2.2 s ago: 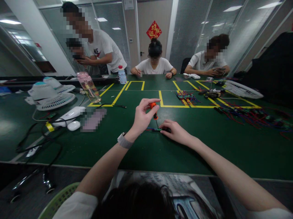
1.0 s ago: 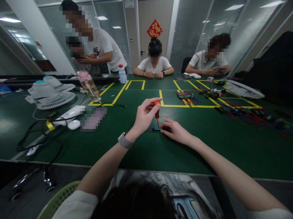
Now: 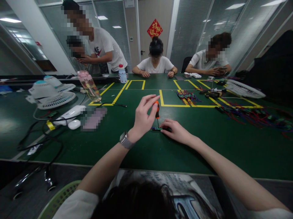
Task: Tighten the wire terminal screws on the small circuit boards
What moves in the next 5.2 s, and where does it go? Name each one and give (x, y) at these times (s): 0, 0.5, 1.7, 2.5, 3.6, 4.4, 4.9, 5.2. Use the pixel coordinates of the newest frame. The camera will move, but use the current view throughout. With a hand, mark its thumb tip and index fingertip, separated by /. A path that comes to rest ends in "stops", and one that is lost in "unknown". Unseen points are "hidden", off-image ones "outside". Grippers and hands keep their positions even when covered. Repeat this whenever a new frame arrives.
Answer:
orange-handled screwdriver: (157, 113) (154, 112) (156, 112) (157, 113) (140, 105) (147, 123) stops
left hand: (158, 104)/(162, 98) (153, 102)/(159, 94) (156, 104)/(161, 95) (159, 106)/(161, 96) (152, 101)/(146, 91) (158, 130)/(156, 127) (159, 127)/(158, 125) (159, 124)/(158, 124)
right hand: (162, 131)/(159, 130) (161, 130)/(159, 130) (162, 131)/(159, 130) (162, 130)/(160, 130) (164, 123)/(161, 123) (161, 131)/(159, 127) (161, 130)/(160, 128) (161, 126)/(160, 124)

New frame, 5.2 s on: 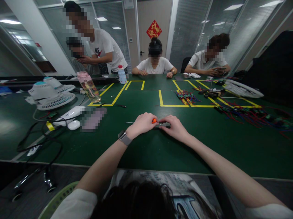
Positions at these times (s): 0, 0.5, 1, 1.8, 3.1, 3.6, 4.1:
left hand: (158, 124)/(157, 124) (160, 123)/(159, 124) (160, 125)/(159, 126) (159, 126)/(159, 128) (156, 118)/(156, 119) (158, 119)/(158, 120) (158, 120)/(158, 120)
right hand: (160, 127)/(159, 124) (162, 124)/(161, 124) (161, 125)/(161, 126) (161, 126)/(161, 127) (159, 130)/(155, 126) (158, 129)/(153, 126) (159, 126)/(155, 123)

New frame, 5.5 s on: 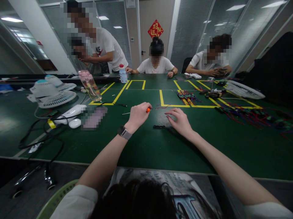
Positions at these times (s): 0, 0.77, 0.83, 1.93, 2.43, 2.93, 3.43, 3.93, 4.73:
orange-handled screwdriver: (141, 111) (146, 121) (146, 121) (147, 116) (148, 117) (149, 118) (149, 120) (149, 120) (149, 113)
small circuit board with wires: (159, 127) (160, 123) (160, 123) (188, 120) (203, 114) (217, 109) (218, 107) hidden hidden
small circuit board with wires: hidden hidden hidden hidden hidden (180, 95) (180, 95) (179, 95) (166, 120)
left hand: (149, 110)/(151, 110) (154, 122)/(156, 123) (154, 122)/(157, 123) (157, 116)/(159, 115) (158, 117)/(159, 116) (159, 119)/(160, 118) (159, 120)/(161, 119) (159, 120)/(161, 120) (160, 113)/(162, 107)
right hand: (168, 116)/(165, 115) (160, 128)/(157, 122) (160, 127)/(157, 122) (192, 123)/(194, 123) unknown

